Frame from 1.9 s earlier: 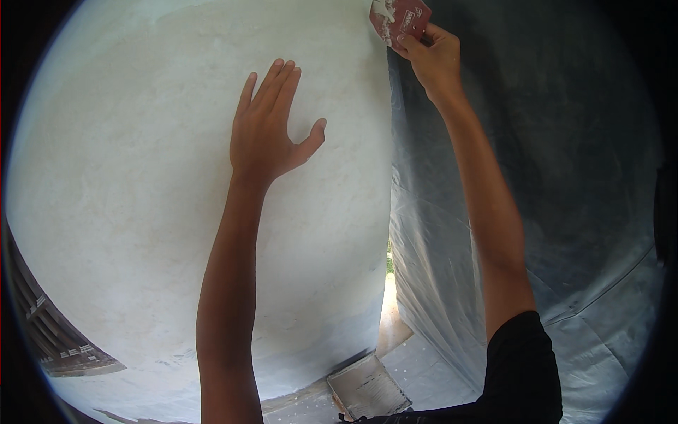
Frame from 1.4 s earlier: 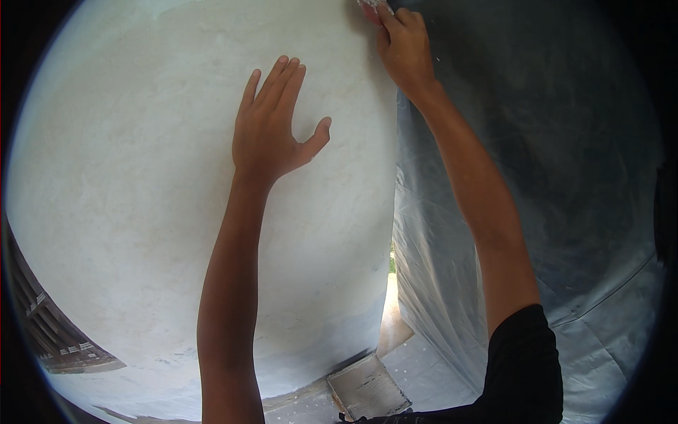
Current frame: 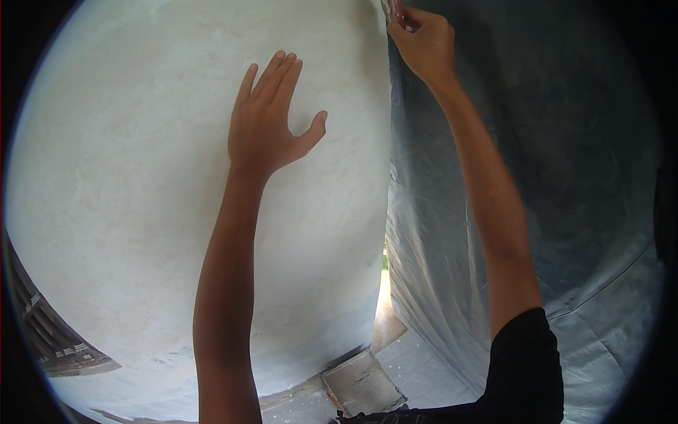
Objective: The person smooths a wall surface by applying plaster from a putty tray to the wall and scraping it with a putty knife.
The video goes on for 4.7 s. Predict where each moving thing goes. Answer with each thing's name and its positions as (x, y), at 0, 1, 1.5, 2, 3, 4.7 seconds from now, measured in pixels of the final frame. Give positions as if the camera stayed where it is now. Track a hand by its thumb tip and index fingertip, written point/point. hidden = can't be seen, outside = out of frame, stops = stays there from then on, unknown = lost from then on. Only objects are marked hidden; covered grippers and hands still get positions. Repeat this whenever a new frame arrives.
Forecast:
red plastic putty scraper: (393, 11) (403, 287) (382, 370) (351, 407) (335, 418) (347, 416)
left hand: (309, 108)/(301, 61) (340, 311)/(333, 271) (335, 376)/(333, 358) (327, 397)/(327, 388) unknown
right hand: (400, 29)/(396, 14) (407, 301)/(402, 294) (381, 379)/(379, 379) (349, 417)/(353, 408) outside/(334, 418) (353, 420)/(352, 417)

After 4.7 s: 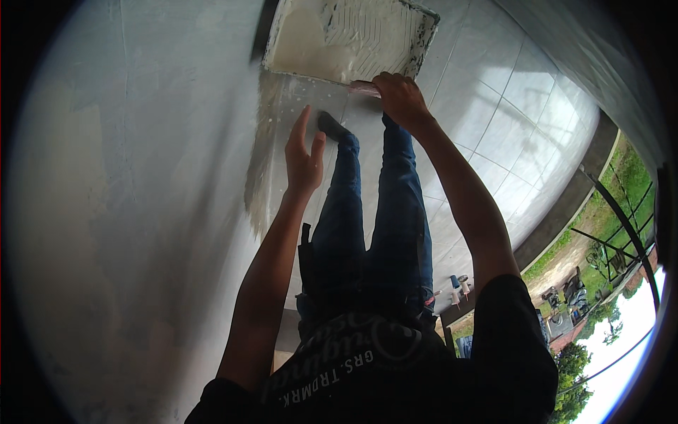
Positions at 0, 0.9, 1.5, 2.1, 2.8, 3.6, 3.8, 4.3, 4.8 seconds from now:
red plastic putty scraper: (367, 89) (349, 78) (365, 64) (359, 64) (358, 66) (395, 36) (417, 27) (444, 10) (539, 4)
right hand: (383, 89)/(376, 85) (368, 78)/(360, 72) (378, 64)/(378, 61) (369, 61)/(363, 56) (366, 65)/(364, 56) (412, 45)/(402, 40) (439, 42)/(422, 34) (467, 44)/(454, 17) unknown

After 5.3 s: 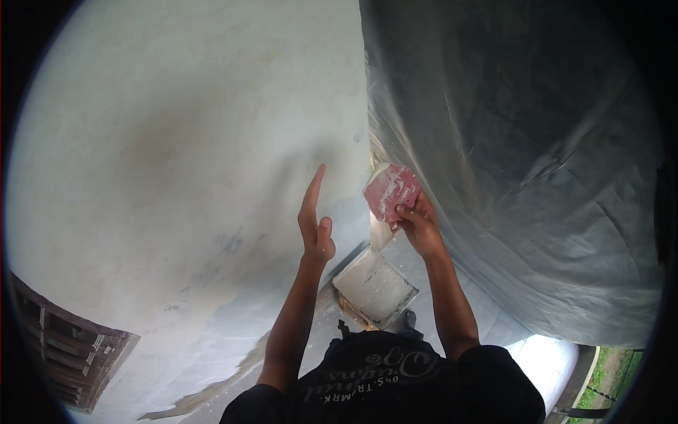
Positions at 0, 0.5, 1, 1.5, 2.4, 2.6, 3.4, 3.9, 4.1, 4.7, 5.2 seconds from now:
red plastic putty scraper: (392, 193) (398, 112) outside outside outside outside outside outside outside outside outside
right hand: (397, 207)/(396, 183) (403, 122)/(399, 103) outside outside outside outside outside outside outside outside outside

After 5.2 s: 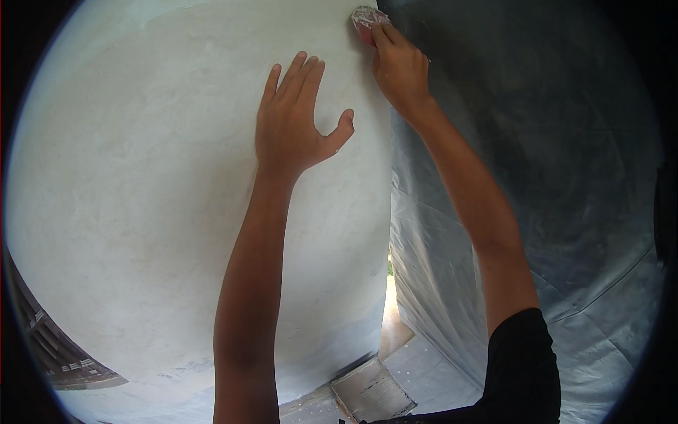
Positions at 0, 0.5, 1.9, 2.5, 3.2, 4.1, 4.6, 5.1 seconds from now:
red plastic putty scraper: (370, 25) (372, 16) (390, 18) (385, 44) (383, 38) (383, 14) (378, 34) (365, 55)
right hand: (381, 51)/(374, 27) (388, 43)/(378, 19) (398, 42)/(391, 29) (391, 65)/(391, 50) (393, 58)/(383, 40) (397, 24)/(390, 12) (393, 65)/(384, 38) (381, 82)/(372, 59)

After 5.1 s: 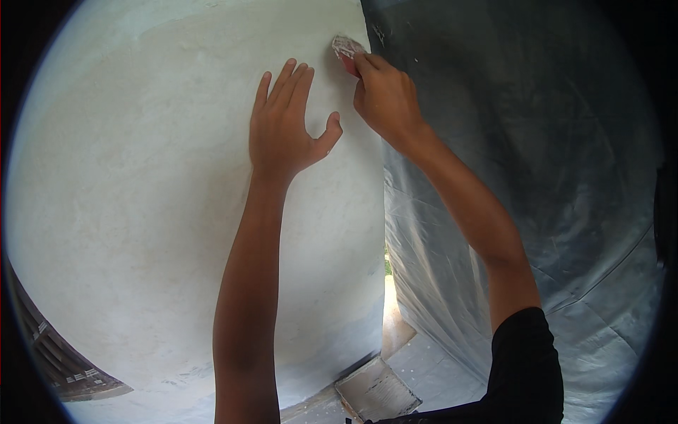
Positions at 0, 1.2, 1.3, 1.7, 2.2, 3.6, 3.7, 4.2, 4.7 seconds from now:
red plastic putty scraper: (350, 55) (345, 52) (341, 66) (352, 28) (361, 7) (353, 33) (344, 65) (356, 41) (396, 37)
right hand: (367, 81)/(357, 59) (358, 73)/(352, 51) (361, 91)/(354, 68) (364, 44)/(354, 23) (377, 32)/(372, 13) (362, 54)/(358, 32) (356, 89)/(353, 62) (365, 65)/(360, 42) (394, 53)/(391, 42)

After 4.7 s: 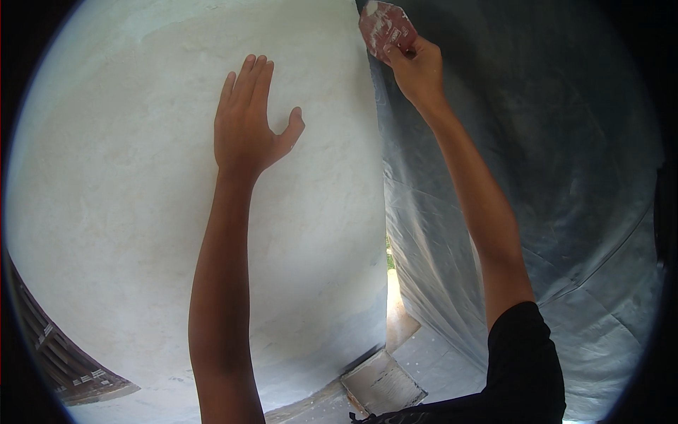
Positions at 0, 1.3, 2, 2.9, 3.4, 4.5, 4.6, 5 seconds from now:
red plastic putty scraper: (387, 32) (352, 50) (392, 128) (425, 318) (406, 380) (394, 402) (395, 402) (402, 398)
right hand: (384, 48)/(382, 38) (361, 79)/(355, 56) (394, 142)/(392, 135) (430, 323)/(426, 317) (409, 384)/(409, 380) (397, 402)/(399, 402) (398, 403)/(401, 403) (403, 399)/(407, 400)

